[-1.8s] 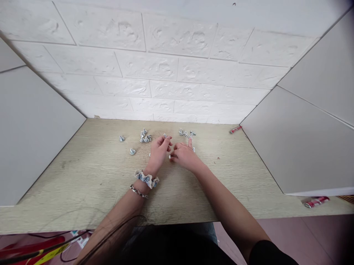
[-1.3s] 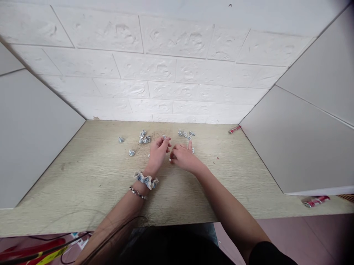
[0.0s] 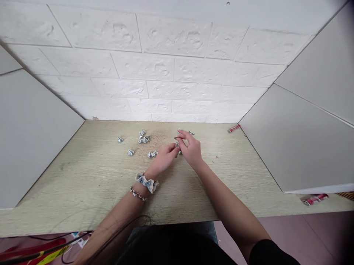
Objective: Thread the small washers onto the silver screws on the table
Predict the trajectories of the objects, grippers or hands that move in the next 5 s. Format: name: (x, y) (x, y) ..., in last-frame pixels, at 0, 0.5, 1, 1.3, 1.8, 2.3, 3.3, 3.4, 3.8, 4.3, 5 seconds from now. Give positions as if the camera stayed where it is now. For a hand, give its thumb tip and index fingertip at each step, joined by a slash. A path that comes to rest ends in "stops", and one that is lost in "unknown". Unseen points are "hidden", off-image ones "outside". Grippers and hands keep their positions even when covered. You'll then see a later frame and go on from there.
silver screw: (177, 145) (173, 143) (173, 143) (173, 143) (172, 143) (171, 141) (172, 140) (172, 140) (173, 141) (174, 142) (175, 143)
small washer: (178, 144) (174, 143) (174, 143) (173, 142) (172, 143) (171, 140) hidden hidden hidden hidden hidden
left hand: (180, 148)/(176, 155) (175, 146)/(173, 153) (175, 147)/(172, 153) (175, 146)/(172, 153) (173, 146)/(172, 138) (170, 141)/(172, 134) (175, 142)/(175, 139) (175, 142)/(174, 139) (176, 143)/(175, 140) (176, 143)/(176, 141) (177, 144)/(178, 142)
right hand: (179, 138)/(176, 131) (176, 142)/(171, 137) (176, 142)/(170, 140) (176, 142)/(170, 141) (176, 143)/(170, 141) (175, 141)/(170, 140) (192, 134)/(186, 128) (195, 133)/(189, 128) (196, 142)/(188, 140) (197, 141)/(189, 138) (190, 141)/(190, 142)

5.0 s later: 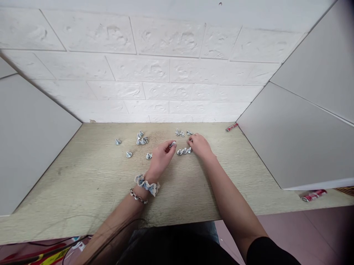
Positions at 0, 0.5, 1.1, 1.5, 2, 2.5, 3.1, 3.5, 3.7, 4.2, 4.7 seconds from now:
silver screw: (174, 144) (174, 144) (171, 143) hidden hidden hidden (170, 140) (167, 139) hidden hidden hidden
small silver nut: (188, 141) (190, 140) (174, 140) hidden hidden hidden (169, 140) (167, 139) hidden hidden hidden
left hand: (175, 145)/(176, 143) (175, 145)/(176, 143) (174, 145)/(176, 144) (174, 146)/(176, 146) (176, 147)/(178, 148) (179, 153)/(183, 155) (172, 142)/(172, 150) (170, 139)/(172, 144) (172, 140)/(176, 147) (182, 150)/(180, 139) (173, 143)/(166, 135)
right hand: (189, 141)/(189, 142) (191, 139)/(190, 140) (175, 141)/(171, 139) (175, 144)/(169, 143) (173, 146)/(174, 145) (172, 142)/(171, 136) (177, 143)/(170, 130) (196, 131)/(185, 145) (190, 134)/(181, 145) (173, 145)/(169, 130) (173, 146)/(163, 135)

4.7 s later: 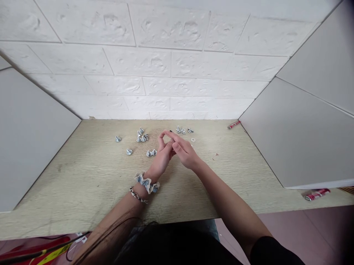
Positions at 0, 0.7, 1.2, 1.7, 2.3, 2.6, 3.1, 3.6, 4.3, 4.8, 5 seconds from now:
silver screw: hidden hidden (165, 139) (176, 146) (167, 139) (169, 140) (171, 143) (169, 148) (166, 152) (153, 158) (153, 158)
left hand: (174, 140)/(167, 133) (180, 143)/(177, 134) (164, 134)/(160, 129) (176, 139)/(172, 132) (166, 135)/(162, 131) (166, 136)/(164, 132) (170, 137)/(162, 130) (171, 137)/(162, 130) (185, 162)/(183, 166) (183, 163)/(181, 169) (180, 159)/(180, 164)
right hand: (173, 144)/(163, 133) (180, 139)/(174, 126) (181, 139)/(168, 138) (185, 135)/(177, 127) (179, 139)/(167, 135) (187, 131)/(175, 135) (173, 139)/(164, 141) (172, 141)/(166, 139) (163, 153)/(164, 159) (162, 149)/(158, 149) (187, 130)/(184, 129)

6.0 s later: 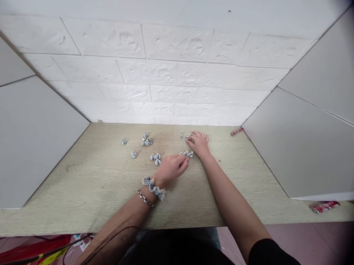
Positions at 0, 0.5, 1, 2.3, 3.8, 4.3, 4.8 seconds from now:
silver screw: (186, 139) (186, 136) (172, 142) (181, 146) (175, 144) stops
small washer: hidden hidden hidden (194, 148) (176, 144) stops
left hand: (188, 160)/(183, 168) (181, 148)/(180, 140) (174, 142)/(173, 137) (181, 147)/(184, 146) (176, 143)/(177, 141) stops
right hand: (187, 141)/(187, 141) (187, 138)/(186, 138) (180, 143)/(178, 141) (195, 149)/(194, 149) (180, 146)/(173, 142) (178, 146)/(172, 141) (177, 147)/(172, 141)

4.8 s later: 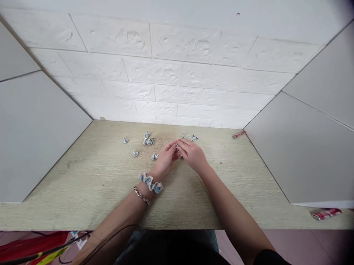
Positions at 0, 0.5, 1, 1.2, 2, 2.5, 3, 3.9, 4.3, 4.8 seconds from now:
small silver nut: (192, 140) (192, 140) (192, 140) (192, 140) (194, 140) (194, 141) (194, 144) (179, 145) stops
left hand: (179, 144)/(180, 143) (177, 144)/(178, 144) (179, 145)/(180, 145) (178, 145)/(178, 145) (175, 142)/(174, 139) (177, 142)/(178, 144) (179, 145)/(178, 143) (182, 147)/(185, 148) (180, 149)/(183, 152) (181, 149)/(183, 153)
right hand: (179, 147)/(174, 141) (180, 148)/(174, 142) (179, 149)/(174, 143) (178, 149)/(173, 144) (185, 142)/(181, 143) (194, 144)/(193, 143) (196, 145)/(192, 146) (181, 146)/(176, 144) stops

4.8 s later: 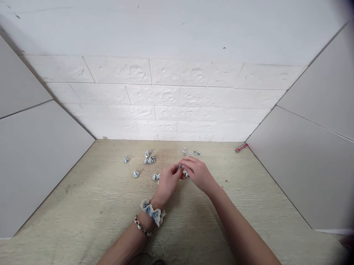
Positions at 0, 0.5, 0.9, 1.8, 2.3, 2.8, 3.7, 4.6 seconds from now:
left hand: (183, 168)/(186, 172) (182, 168)/(185, 170) (184, 169)/(186, 175) (183, 166)/(185, 168) (185, 166)/(187, 170) (182, 165)/(185, 169) (182, 165)/(185, 167) (180, 163)/(180, 161)
right hand: (184, 165)/(177, 165) (184, 166)/(177, 166) (182, 166)/(182, 168) (179, 166)/(174, 156) (183, 162)/(178, 159) (179, 170)/(175, 158) (179, 170)/(172, 160) (180, 167)/(178, 165)

